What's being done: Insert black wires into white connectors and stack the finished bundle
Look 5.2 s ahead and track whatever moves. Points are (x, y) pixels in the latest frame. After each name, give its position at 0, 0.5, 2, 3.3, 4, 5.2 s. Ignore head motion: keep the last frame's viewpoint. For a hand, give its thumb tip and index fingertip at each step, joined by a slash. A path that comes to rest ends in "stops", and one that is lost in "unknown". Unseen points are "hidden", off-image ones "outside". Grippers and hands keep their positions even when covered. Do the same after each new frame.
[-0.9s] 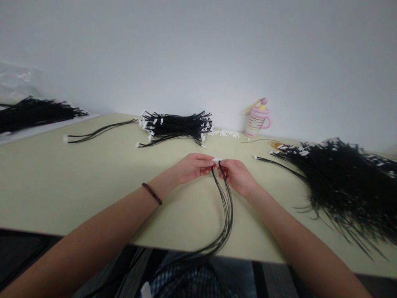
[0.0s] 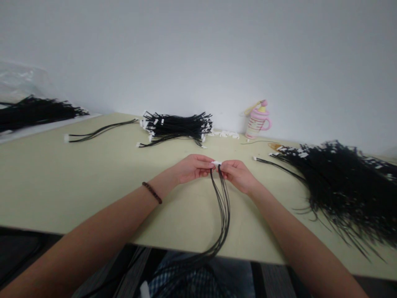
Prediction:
right hand: (218, 168)/(221, 174) (217, 164)/(215, 166) (220, 173)/(219, 172) (215, 174)/(217, 164) (217, 169)/(224, 162) (213, 181)/(212, 173)

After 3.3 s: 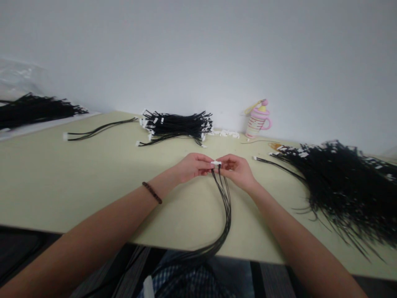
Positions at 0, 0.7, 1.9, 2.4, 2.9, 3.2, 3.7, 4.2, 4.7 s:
black wire harness with white connectors: (221, 237) (224, 237) (217, 235) (217, 236) (216, 230) (216, 177) (192, 165) stops
left hand: (217, 167)/(217, 166) (216, 162)/(219, 159) (220, 166)/(221, 161) (216, 170)/(220, 163) (219, 161)/(218, 158) (184, 129)/(183, 126) (157, 122)/(152, 120) (155, 122)/(149, 119) (155, 123)/(149, 120)
right hand: (215, 173)/(217, 163) (218, 169)/(224, 162) (213, 181)/(212, 172) (211, 179)/(209, 177) (207, 186)/(205, 183) (208, 193)/(208, 192) (207, 204)/(207, 201) (204, 201)/(210, 200) (206, 204)/(206, 201)

